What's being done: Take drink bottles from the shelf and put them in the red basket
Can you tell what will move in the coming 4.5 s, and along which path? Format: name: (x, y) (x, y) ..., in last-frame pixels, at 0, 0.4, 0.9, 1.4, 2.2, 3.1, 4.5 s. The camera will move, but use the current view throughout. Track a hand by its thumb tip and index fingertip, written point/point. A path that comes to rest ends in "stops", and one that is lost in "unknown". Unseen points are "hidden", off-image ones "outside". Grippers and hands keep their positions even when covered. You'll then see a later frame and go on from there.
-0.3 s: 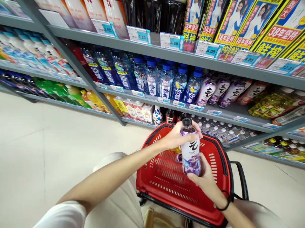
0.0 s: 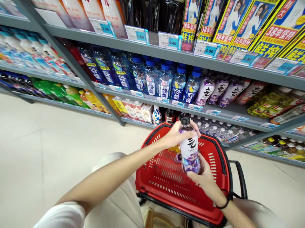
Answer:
purple and white drink bottle: (189, 148) (187, 149) (187, 145) (190, 147) (193, 145) (186, 145) (185, 143)
left hand: (198, 135)/(196, 131) (186, 121)/(187, 122) (181, 111)/(185, 121) (180, 114)/(185, 121) (179, 122)/(181, 123) (176, 114)/(182, 119) (174, 110)/(186, 112)
right hand: (187, 172)/(191, 154) (199, 161)/(181, 169) (195, 165)/(193, 164) (189, 169)/(197, 154) (217, 157)/(198, 161) (191, 168)/(197, 148) (192, 163)/(198, 151)

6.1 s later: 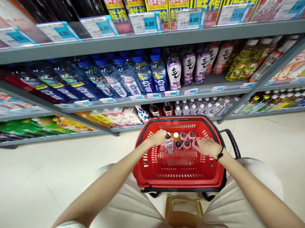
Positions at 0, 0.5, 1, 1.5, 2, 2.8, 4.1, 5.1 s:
purple and white drink bottle: (202, 66) (202, 66) (202, 66) (204, 59) (211, 63) (192, 129) (171, 142) (170, 143)
right hand: (195, 145)/(196, 141) (192, 149)/(194, 147) (190, 152)/(191, 150) (185, 152)/(187, 150) (187, 160)/(186, 160) unknown

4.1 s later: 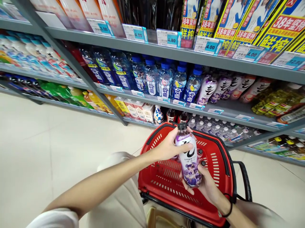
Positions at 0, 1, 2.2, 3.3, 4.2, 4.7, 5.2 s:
left hand: (194, 147)/(191, 132) (192, 146)/(189, 133) (192, 146)/(189, 132) (166, 116)/(188, 124) (165, 116)/(189, 125) (168, 117)/(188, 126) (170, 118)/(188, 132)
right hand: (196, 164)/(184, 173) (194, 164)/(185, 168) (194, 164)/(185, 171) (194, 175)/(187, 168) (198, 166)/(183, 175) (198, 168)/(186, 164) (201, 164)/(187, 170)

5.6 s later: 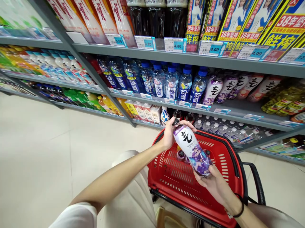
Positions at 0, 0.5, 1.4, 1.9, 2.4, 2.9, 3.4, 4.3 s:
left hand: (176, 115)/(193, 129) (175, 115)/(192, 130) (172, 114)/(193, 130) (172, 113)/(191, 131) (179, 120)/(192, 133) (183, 120)/(190, 129) (188, 125)/(192, 130) (190, 131)/(192, 130)
right hand: (207, 165)/(197, 165) (210, 161)/(195, 167) (211, 161)/(196, 172) (202, 171)/(196, 162) (194, 173)/(201, 153) (204, 163)/(191, 165) (194, 171)/(194, 163) unknown

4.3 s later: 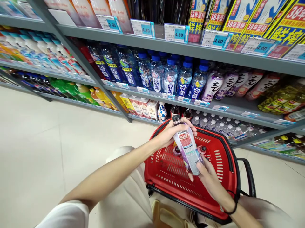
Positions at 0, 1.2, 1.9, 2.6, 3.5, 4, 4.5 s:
left hand: (190, 128)/(191, 127) (190, 124)/(192, 121) (185, 126)/(187, 122) (188, 130)/(189, 131) (179, 117)/(178, 125) (177, 114)/(179, 118) (178, 116)/(179, 120)

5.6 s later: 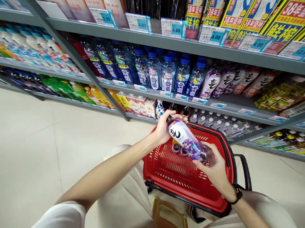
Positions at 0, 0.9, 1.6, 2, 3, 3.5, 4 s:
purple and white drink bottle: (187, 140) (178, 147) (196, 142) (190, 144) (177, 147) (173, 148) (181, 150)
left hand: (175, 111)/(180, 117) (169, 108)/(186, 120) (188, 131)/(195, 129) (187, 140)/(191, 136) unknown
right hand: (194, 160)/(200, 143) (191, 161)/(187, 154) (196, 153)/(204, 141) (194, 154)/(197, 141) (200, 161)/(201, 159) (202, 166)/(199, 161) (197, 170)/(195, 165)

